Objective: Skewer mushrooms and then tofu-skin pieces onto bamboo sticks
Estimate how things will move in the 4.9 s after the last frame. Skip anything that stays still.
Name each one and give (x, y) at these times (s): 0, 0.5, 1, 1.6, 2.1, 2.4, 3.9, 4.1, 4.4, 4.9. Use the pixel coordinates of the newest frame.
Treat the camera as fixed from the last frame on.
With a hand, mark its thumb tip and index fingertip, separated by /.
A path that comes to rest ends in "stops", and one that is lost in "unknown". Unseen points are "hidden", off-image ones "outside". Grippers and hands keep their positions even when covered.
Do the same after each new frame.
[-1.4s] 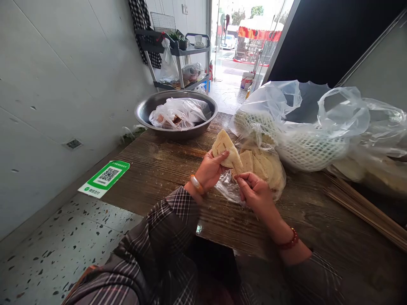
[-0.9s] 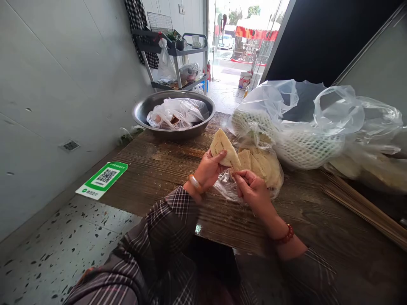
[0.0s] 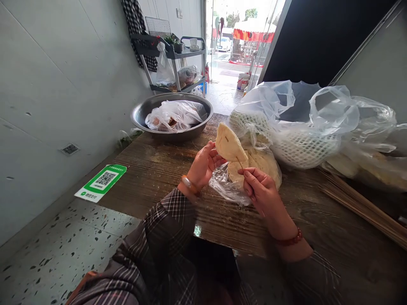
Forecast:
triangular tofu-skin piece: (230, 145) (224, 149) (222, 150) (219, 153) (219, 156) stops
thin bamboo skewer: (241, 165) (236, 168) (235, 170) (233, 172) (230, 170) (230, 170) hidden hidden hidden (229, 172)
left hand: (214, 140)/(221, 145) (219, 145)/(219, 144) (220, 145)/(219, 146) (210, 139)/(210, 144) (209, 140)/(208, 147) (210, 140)/(209, 146) (209, 143)/(206, 149) stops
right hand: (244, 170)/(238, 173) (240, 174)/(234, 178) (238, 175)/(233, 177) (236, 177)/(231, 180) (235, 180)/(228, 172) (236, 181)/(228, 172) (237, 181)/(230, 172) (237, 181)/(230, 172) (237, 180)/(230, 172) (235, 179)/(230, 178)

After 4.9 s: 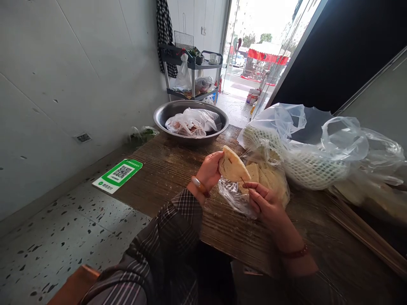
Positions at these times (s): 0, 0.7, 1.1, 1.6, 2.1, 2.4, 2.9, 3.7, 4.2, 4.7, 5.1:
triangular tofu-skin piece: (233, 165) (235, 162) (236, 159) (231, 173) (234, 179) (236, 182) stops
thin bamboo skewer: (244, 181) (242, 178) (246, 180) (238, 189) (237, 194) (242, 214) stops
triangular tofu-skin piece: hidden hidden hidden (252, 178) (252, 178) (252, 178) (252, 178) (252, 178) (251, 179) (250, 170) (245, 164)
thin bamboo skewer: hidden hidden hidden hidden hidden hidden hidden (319, 183) (273, 168) (274, 168) (258, 177)
left hand: (228, 152)/(223, 158) (234, 154)/(232, 156) (219, 143)/(225, 151) (221, 145)/(224, 149) (230, 152)/(232, 155) (246, 160)/(243, 163) (236, 155)/(237, 159) (247, 174)/(243, 174) (246, 178)/(242, 175) (249, 165)/(241, 162) (247, 164)/(237, 159)
right hand: (249, 189)/(242, 187) (244, 189)/(239, 185) (250, 190)/(242, 189) (240, 198)/(236, 193) (235, 210)/(233, 194) (281, 208)/(274, 200) (355, 231)/(351, 228) (321, 195)/(320, 190) (274, 174)/(269, 172) (275, 176)/(268, 174) (262, 186)/(255, 181)

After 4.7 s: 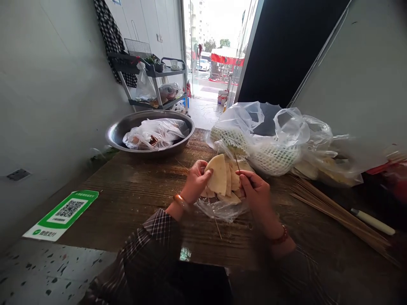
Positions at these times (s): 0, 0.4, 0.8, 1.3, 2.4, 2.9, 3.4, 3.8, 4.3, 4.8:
triangular tofu-skin piece: (218, 175) (212, 170) (203, 165) (203, 164) (207, 164) (211, 167) (210, 169) stops
thin bamboo skewer: (238, 168) (226, 180) (221, 182) (220, 184) (220, 187) (221, 185) stops
left hand: (216, 170)/(210, 168) (213, 170)/(206, 166) (206, 165)/(198, 160) (207, 165)/(199, 159) (210, 167)/(205, 161) (214, 169)/(209, 164) (213, 168)/(206, 163) (210, 167)/(208, 164) stops
right hand: (240, 176)/(235, 174) (231, 189)/(225, 184) (225, 192)/(220, 188) (225, 192)/(219, 189) (224, 192)/(218, 191) (224, 190)/(219, 189) (225, 190)/(221, 189) (225, 190)/(222, 189) stops

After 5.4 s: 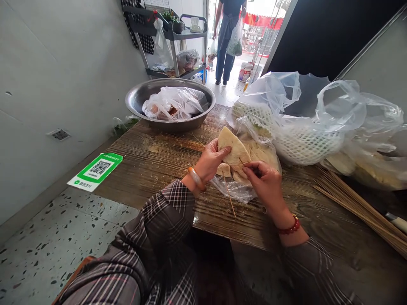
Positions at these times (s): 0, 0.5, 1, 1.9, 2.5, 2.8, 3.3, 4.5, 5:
triangular tofu-skin piece: (233, 149) (234, 150) (230, 150) (233, 154) (232, 155) (233, 156) (234, 153) (221, 148) (221, 150)
thin bamboo skewer: (243, 164) (244, 165) (241, 166) (242, 166) (242, 167) (242, 167) (243, 166) (235, 166) (235, 168)
left hand: (236, 148)/(232, 143) (239, 150)/(234, 145) (228, 141)/(223, 143) (230, 143)/(228, 143) (226, 145)/(226, 144) (228, 145)/(229, 145) (229, 141)/(231, 144) (209, 136)/(220, 135) (213, 138)/(221, 137)
right hand: (243, 168)/(245, 169) (241, 167)/(246, 169) (243, 171)/(239, 172) (243, 170)/(240, 172) (244, 171)/(241, 172) (244, 171)/(241, 172) (242, 167)/(241, 170) (239, 173)/(235, 173) (238, 173)/(234, 174)

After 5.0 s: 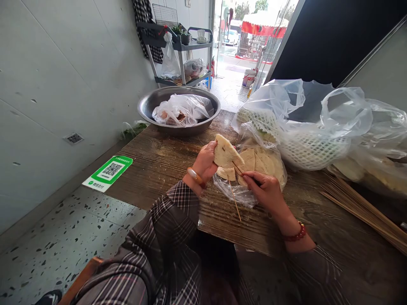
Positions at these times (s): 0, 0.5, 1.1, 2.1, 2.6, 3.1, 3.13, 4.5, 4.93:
triangular tofu-skin piece: (226, 173) (226, 173) (226, 173) hidden hidden (246, 150) (246, 150) (226, 169) (226, 170)
thin bamboo skewer: (236, 203) (236, 203) (236, 203) (236, 203) (242, 205) (260, 193) (260, 193) (246, 206) (248, 211)
triangular tofu-skin piece: (227, 153) (230, 155) (242, 156) (223, 164) (225, 166) (249, 149) (249, 149) (233, 165) (236, 165)
thin bamboo skewer: (240, 171) (239, 171) (249, 168) (230, 177) (234, 178) (257, 169) (257, 168) (251, 209) (250, 209)
left hand: (219, 142)/(227, 141) (223, 141)/(228, 145) (226, 153)/(225, 150) (217, 146)/(219, 147) (215, 144)/(217, 145) (235, 155)/(230, 158) (236, 157)/(231, 159) (217, 146)/(223, 145) (217, 146)/(225, 144)
right hand: (244, 177)/(240, 177) (242, 176)/(238, 177) (252, 171)/(247, 174) (229, 186)/(231, 191) (231, 189)/(232, 190) (253, 174)/(247, 171) (253, 174)/(247, 171) (235, 189)/(234, 192) (237, 190)/(235, 189)

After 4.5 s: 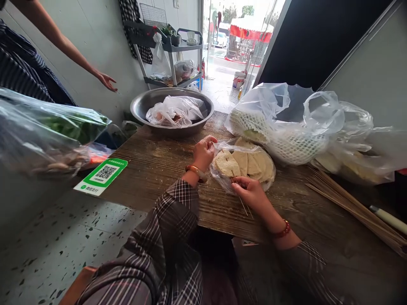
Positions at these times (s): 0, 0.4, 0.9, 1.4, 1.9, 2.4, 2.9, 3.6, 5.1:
thin bamboo skewer: (242, 201) (243, 205) (227, 203) stops
thin bamboo skewer: (246, 203) (245, 203) (229, 204) stops
left hand: (212, 145)/(218, 145) (213, 146)/(220, 144) (220, 146)/(224, 145) (227, 152)/(231, 152) (235, 154)/(235, 152) (238, 159)/(234, 158) (236, 156)/(236, 152) (241, 146)/(236, 146) (250, 157)/(244, 140)
right hand: (232, 185)/(230, 188) (233, 186)/(231, 186) (234, 182)/(230, 183) (253, 143)/(253, 129) (283, 171)/(276, 167) unknown

